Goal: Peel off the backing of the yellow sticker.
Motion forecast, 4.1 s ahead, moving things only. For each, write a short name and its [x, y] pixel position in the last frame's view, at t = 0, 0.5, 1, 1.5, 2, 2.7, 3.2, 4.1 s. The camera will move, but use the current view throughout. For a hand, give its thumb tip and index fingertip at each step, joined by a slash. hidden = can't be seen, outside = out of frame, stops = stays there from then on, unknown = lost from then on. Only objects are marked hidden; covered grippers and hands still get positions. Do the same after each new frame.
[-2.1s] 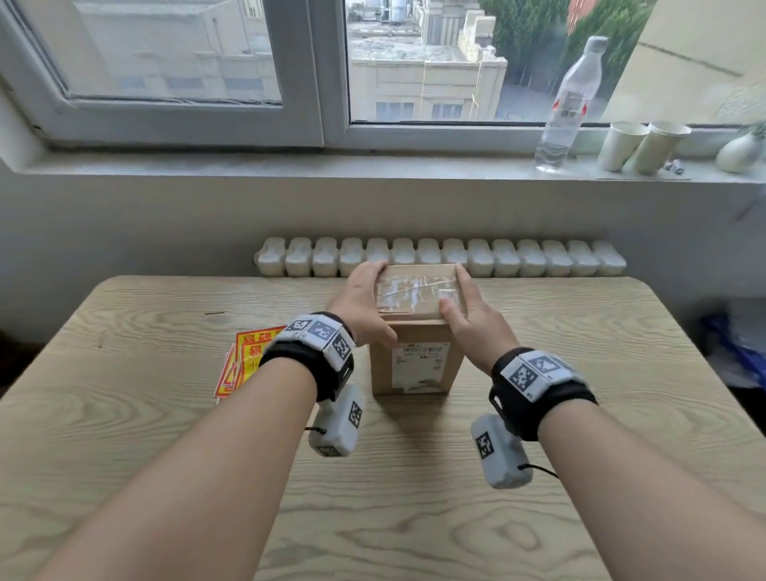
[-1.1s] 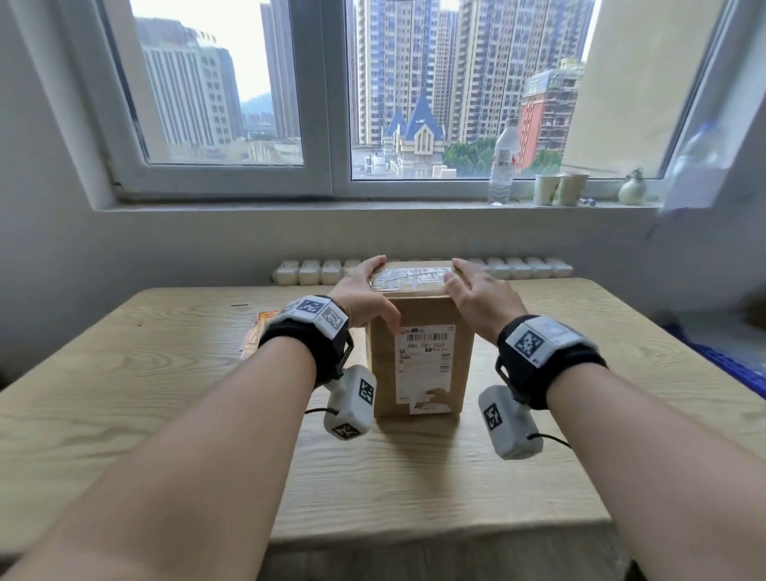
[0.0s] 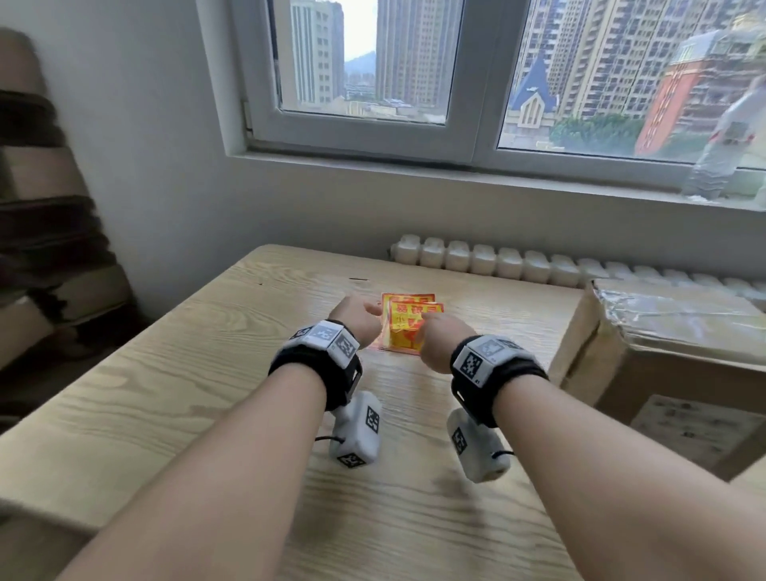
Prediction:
yellow fragile sticker: [409, 328] [403, 324] [424, 394] [465, 443] [481, 447] [451, 430] [455, 421] [469, 326]
white sticker backing paper: hidden hidden hidden hidden hidden [424, 409] [385, 423] [428, 471]
left hand: [376, 330]/[385, 318] [383, 299]/[386, 320] [404, 358]/[404, 355] [453, 374]/[446, 382] [457, 378]/[459, 396] [431, 373]/[423, 373] [353, 395]/[355, 389] [424, 310]/[409, 301]
right hand: [429, 343]/[419, 341] [417, 332]/[408, 318] [445, 375]/[417, 363] [467, 385]/[461, 380] [470, 395]/[467, 380] [472, 383]/[463, 374] [485, 381]/[475, 368] [525, 358]/[536, 325]

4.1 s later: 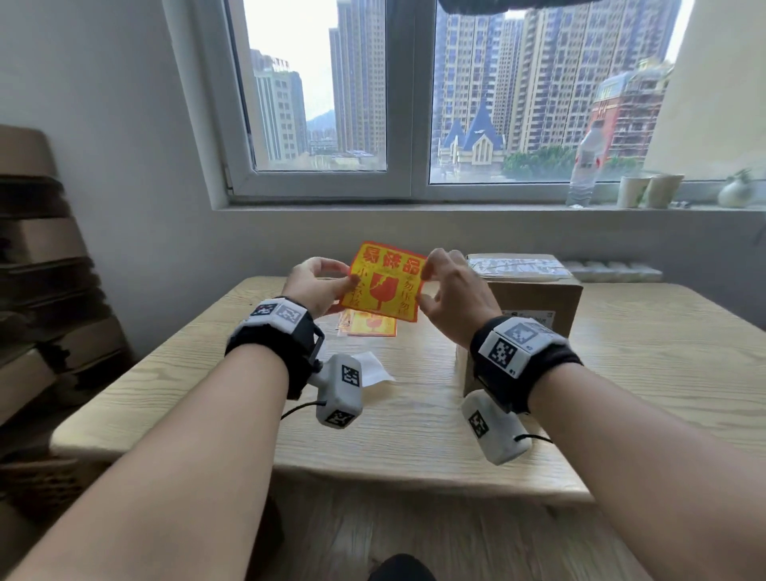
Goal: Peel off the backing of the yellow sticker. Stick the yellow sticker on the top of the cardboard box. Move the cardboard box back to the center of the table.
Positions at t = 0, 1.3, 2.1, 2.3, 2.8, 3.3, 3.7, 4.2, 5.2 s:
cardboard box: [527, 311] [527, 311] [527, 311] [527, 311] [527, 311] [527, 311] [527, 311] [527, 311] [495, 264]
yellow fragile sticker: [385, 281] [517, 249] [517, 259] [518, 265] [513, 267] [511, 271] [503, 272] [508, 269] [492, 222]
left hand: [360, 277]/[349, 271] [499, 261]/[489, 255] [528, 263]/[493, 259] [529, 274]/[491, 262] [499, 251]/[495, 242] [509, 259]/[502, 249] [486, 260]/[484, 255] [461, 247]/[458, 258] [474, 274]/[468, 263]
right hand: [417, 294]/[422, 276] [555, 260]/[544, 253] [530, 268]/[545, 263] [526, 275]/[545, 266] [540, 249]/[528, 242] [517, 264]/[506, 250] [516, 262]/[518, 251] [561, 253]/[556, 262] [535, 272]/[512, 259]

